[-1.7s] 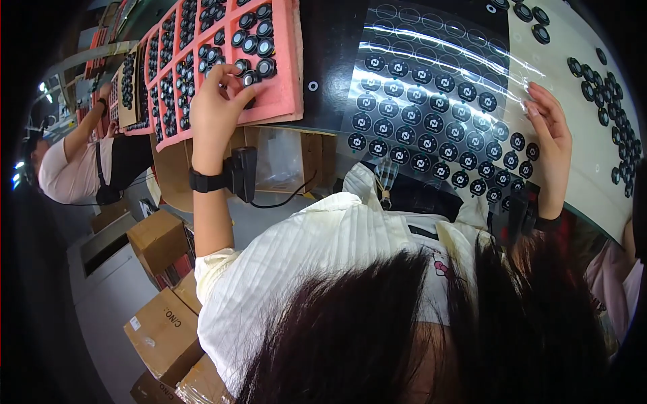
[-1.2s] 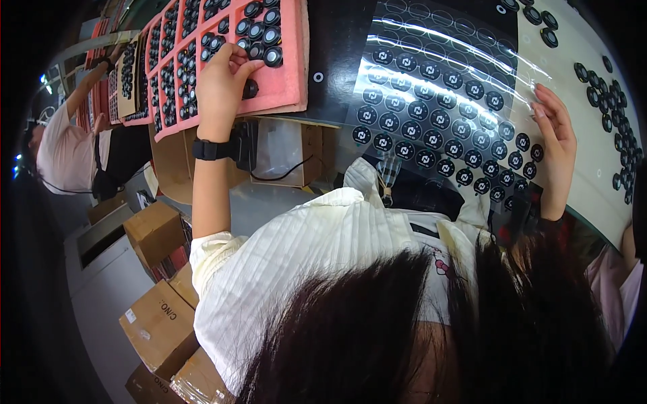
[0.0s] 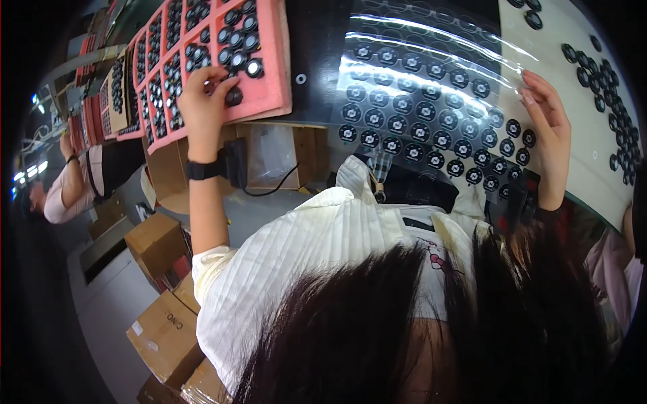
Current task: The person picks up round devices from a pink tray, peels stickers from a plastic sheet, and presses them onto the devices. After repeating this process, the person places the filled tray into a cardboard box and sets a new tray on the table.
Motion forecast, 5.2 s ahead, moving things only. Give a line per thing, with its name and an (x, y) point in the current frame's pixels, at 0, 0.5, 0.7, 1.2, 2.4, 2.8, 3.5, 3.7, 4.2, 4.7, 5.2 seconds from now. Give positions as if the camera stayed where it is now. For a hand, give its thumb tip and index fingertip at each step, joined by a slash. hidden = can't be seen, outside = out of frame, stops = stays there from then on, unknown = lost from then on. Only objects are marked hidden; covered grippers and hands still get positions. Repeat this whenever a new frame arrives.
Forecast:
clear plastic sticker sheet: (435, 99) (439, 100) (438, 102) (454, 103) stops
round black device: (210, 87) hidden hidden hidden (527, 30) (536, 32) (539, 34) hidden hidden hidden hidden
round black device: hidden hidden hidden hidden hidden hidden (546, 7) (546, 7) outside (581, 50) hidden
round black device: hidden hidden hidden hidden hidden hidden hidden outside outside (484, 23) (474, 19)
round black logo sticker: (412, 63) (412, 63) (407, 63) (421, 8) (572, 49) (553, 40) (543, 35) hidden hidden hidden hidden
round black logo sticker: hidden hidden hidden hidden hidden hidden hidden (592, 62) (572, 70) (573, 58) (566, 48)
left hand: (226, 78)/(220, 71) (402, 28)/(390, 6) (414, 33)/(401, 9) (401, 33)/(391, 7) (518, 44)/(530, 6) (517, 38)/outside (547, 50)/(544, 26) outside (518, 2)/outside (527, 56)/(530, 5) (515, 53)/outside
right hand: (529, 96)/(526, 76) (415, 54)/(420, 48) (413, 55)/(420, 50) (443, 62)/(433, 22) unknown

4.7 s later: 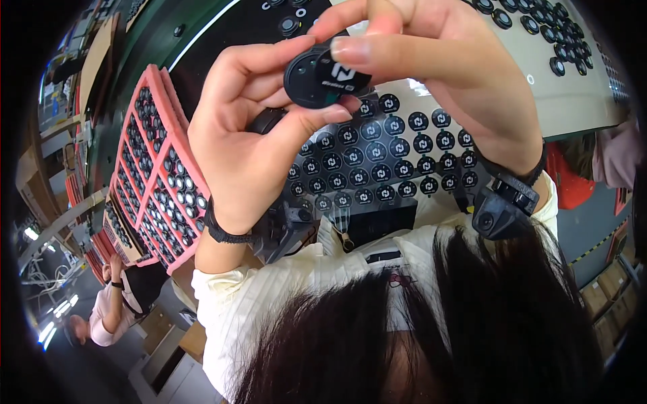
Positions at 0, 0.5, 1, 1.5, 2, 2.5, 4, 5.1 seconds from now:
clear plastic sticker sheet: (376, 141) (376, 141) (376, 141) (376, 141) (376, 141) (376, 141) (351, 142) (367, 135)
round black device: (312, 78) (304, 90) (281, 94) (210, 217) (205, 213) hidden hidden hidden
round black device: (267, 122) (256, 131) (252, 129) (220, 192) (206, 225) (200, 244) hidden hidden
round black logo sticker: (344, 71) (309, 89) (296, 85) hidden hidden hidden hidden hidden
left hand: (331, 99)/(302, 36) (321, 107)/(283, 50) (309, 113)/(271, 58) (223, 222)/(216, 200) (211, 212)/(200, 203) (194, 234)/(190, 222) (260, 113)/(242, 107) (286, 79)/(266, 68)
right hand: (348, 50)/(357, 66) (317, 90)/(329, 95) (310, 92)/(300, 53) (391, 100)/(388, 27) (397, 93)/(393, 32) (400, 100)/(397, 40) (302, 112)/(303, 103) (294, 123)/(260, 32)

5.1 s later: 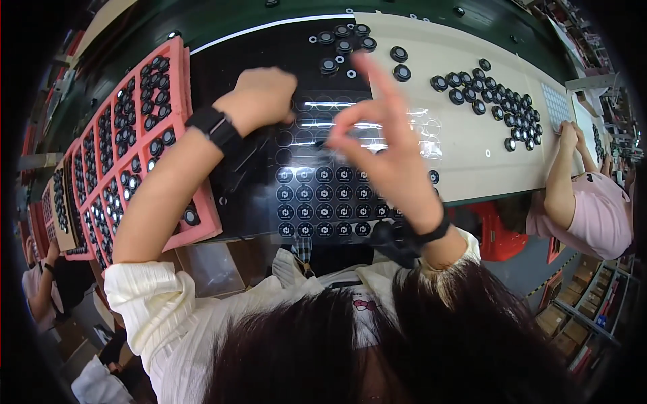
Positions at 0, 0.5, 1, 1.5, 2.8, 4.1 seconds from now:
round black device: (329, 66) (367, 75) (419, 119) (414, 117) hidden (394, 145)
round black device: (398, 54) (398, 54) hidden hidden (417, 60) (446, 146)
round black logo sticker: (323, 144) (429, 102) (398, 122) (387, 116) hidden hidden
round black logo sticker: hidden (472, 44) hidden hidden (465, 123) (439, 141)
left hand: (296, 110)/(284, 93) (364, 90)/(365, 67) (392, 144)/(384, 92) (389, 136)/(381, 88) (396, 66)/(387, 61) (408, 149)/(406, 98)
right hand: (329, 147)/(342, 66) (437, 95)/(463, 42) (422, 117)/(440, 34) (422, 130)/(432, 63) (471, 131)/(481, 120) (450, 124)/(439, 130)

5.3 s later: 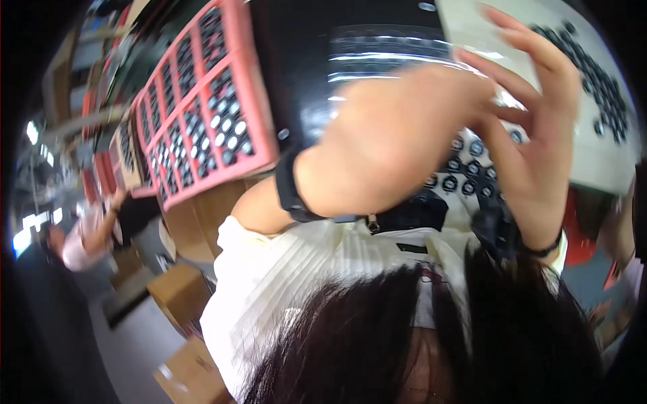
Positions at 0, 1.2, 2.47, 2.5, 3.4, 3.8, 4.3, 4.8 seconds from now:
clear plastic sticker sheet: (445, 146) (445, 146) (420, 113) (420, 114) (422, 114) (422, 117) (421, 116) (424, 108)
left hand: (443, 109)/(472, 74) (219, 166)/(214, 158) (212, 171)/(204, 171) (209, 171)/(202, 172) (192, 176)/(195, 169) (196, 171)/(192, 168) (202, 169)/(199, 165) (204, 171)/(199, 167)
right hand: (454, 114)/(476, 26) (503, 122)/(506, 85) (504, 128)/(501, 93) (504, 129)/(502, 94) (510, 130)/(507, 98) (512, 134)/(508, 104) (512, 130)/(507, 100) (509, 128)/(504, 99)

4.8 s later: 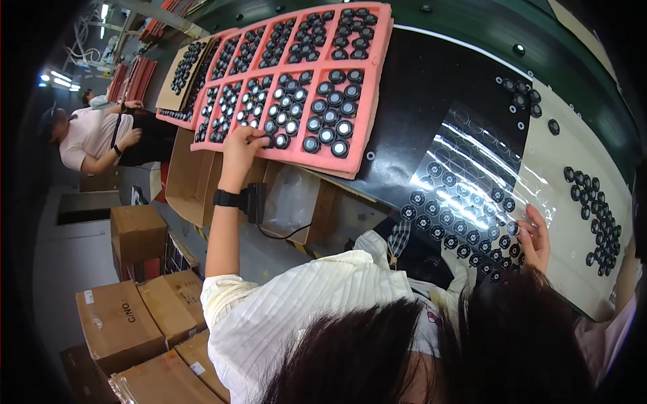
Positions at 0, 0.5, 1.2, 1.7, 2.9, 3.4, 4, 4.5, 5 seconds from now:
clear plastic sticker sheet: (472, 192) (470, 194) (467, 195) (466, 191) (464, 181) (457, 181) (454, 167) stops
left hand: (264, 140)/(260, 133) (270, 144)/(264, 135) (294, 148)/(271, 124) (297, 139)/(277, 128) (311, 121)/(284, 90) (333, 131)/(312, 97) (313, 163)/(296, 137) (273, 274)/(264, 267) (337, 241)/(315, 228)
right hand: (524, 231)/(530, 210) (519, 230)/(526, 210) (517, 219)/(521, 202) (520, 215)/(519, 196) (468, 188)/(459, 172) (429, 195)/(420, 177) (399, 216)/(391, 198) (391, 276)/(377, 246) (340, 201)/(306, 161)

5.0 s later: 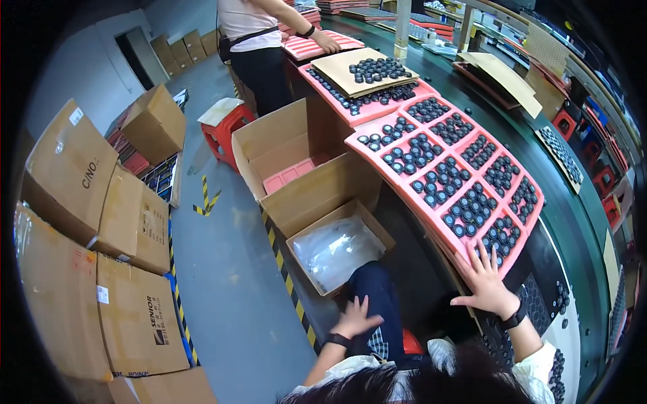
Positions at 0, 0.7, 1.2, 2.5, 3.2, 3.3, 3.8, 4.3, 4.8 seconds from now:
empty pink foam tray: (290, 175) (290, 175) (290, 175) (319, 205) (279, 142) (244, 142) (267, 74) (460, 165) (459, 176)
left hand: (373, 316)/(359, 291) (379, 322)/(361, 296) (294, 235)/(293, 224) (284, 216)/(271, 229) (234, 131)/(234, 135) (200, 125)/(199, 127) (98, 142)/(113, 125) (305, 123)/(338, 126) (365, 136)/(366, 147)
right hand: (457, 299)/(461, 256) (467, 277)/(456, 253) (460, 271)/(443, 230) (404, 223)/(387, 209) (394, 220)/(388, 187) (394, 211)/(386, 177) (481, 128)/(457, 126) (538, 228)/(529, 220) (513, 248)/(505, 247)

